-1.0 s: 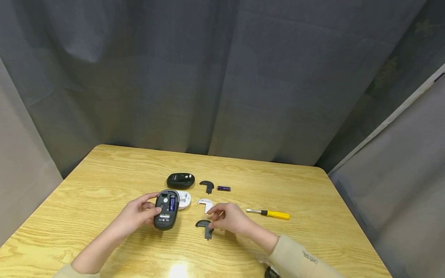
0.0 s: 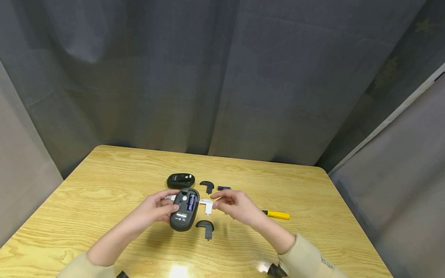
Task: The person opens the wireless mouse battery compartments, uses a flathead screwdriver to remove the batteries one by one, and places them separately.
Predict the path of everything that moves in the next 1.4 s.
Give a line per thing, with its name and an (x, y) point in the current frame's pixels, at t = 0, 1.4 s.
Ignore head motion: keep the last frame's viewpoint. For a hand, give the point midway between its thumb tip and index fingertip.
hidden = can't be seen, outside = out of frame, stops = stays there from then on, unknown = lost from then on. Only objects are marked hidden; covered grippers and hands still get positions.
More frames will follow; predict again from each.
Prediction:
large black wireless mouse: (184, 210) (209, 233)
dark blue AA battery: (191, 203) (217, 234)
left hand: (188, 197) (213, 218)
right hand: (219, 200) (220, 216)

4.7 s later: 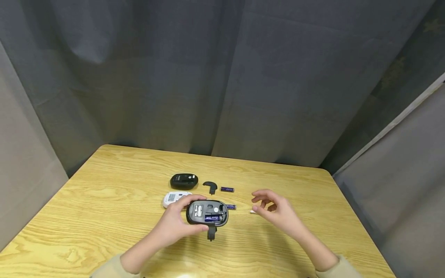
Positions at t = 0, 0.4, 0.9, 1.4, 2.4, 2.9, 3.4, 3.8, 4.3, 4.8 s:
yellow-handled flathead screwdriver: (255, 212) (255, 212) (255, 212) (274, 215) (273, 214) (275, 210) (275, 203) (276, 198) (275, 198) hidden
right hand: (258, 199) (266, 203) (271, 210) (271, 213) (274, 212) (273, 208) (274, 201) (274, 194) (270, 194) (262, 201)

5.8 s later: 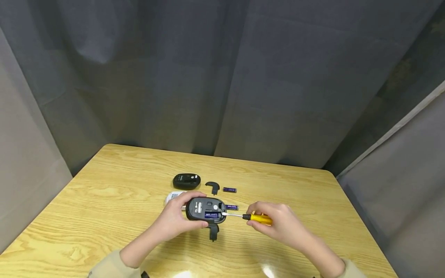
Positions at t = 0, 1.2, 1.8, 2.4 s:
dark blue AA battery: (212, 215) (215, 223) stops
left hand: (214, 208) (218, 214) stops

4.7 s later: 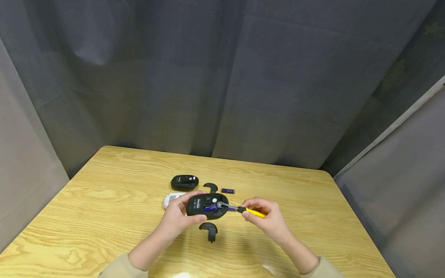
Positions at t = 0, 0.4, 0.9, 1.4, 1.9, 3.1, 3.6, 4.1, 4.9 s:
yellow-handled flathead screwdriver: (248, 211) (253, 210) (265, 204) (276, 197) (278, 189) (275, 198) (274, 198) (274, 199) (278, 203)
dark blue AA battery: (211, 208) (210, 209) (207, 208) stops
right hand: (248, 208) (253, 207) (262, 201) (273, 194) (278, 188) (276, 195) (275, 197) (275, 196) (278, 190)

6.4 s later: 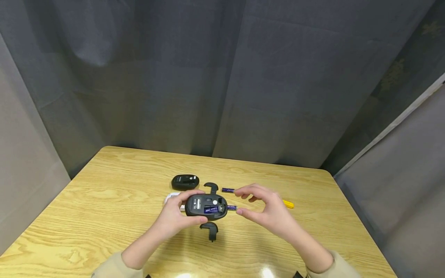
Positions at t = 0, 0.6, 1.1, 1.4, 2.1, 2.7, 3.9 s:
large black wireless mouse: (207, 206) (207, 208) (208, 210) (208, 210) (204, 209) (193, 211) (180, 220)
dark blue AA battery: (211, 209) (214, 212) (214, 214) (215, 213) (220, 209) (230, 209) (232, 225)
left hand: (213, 203) (214, 205) (215, 206) (215, 206) (211, 205) (201, 208) (189, 218)
right hand: (242, 200) (227, 209) (227, 212) (228, 212) (235, 207) (243, 208) (243, 223)

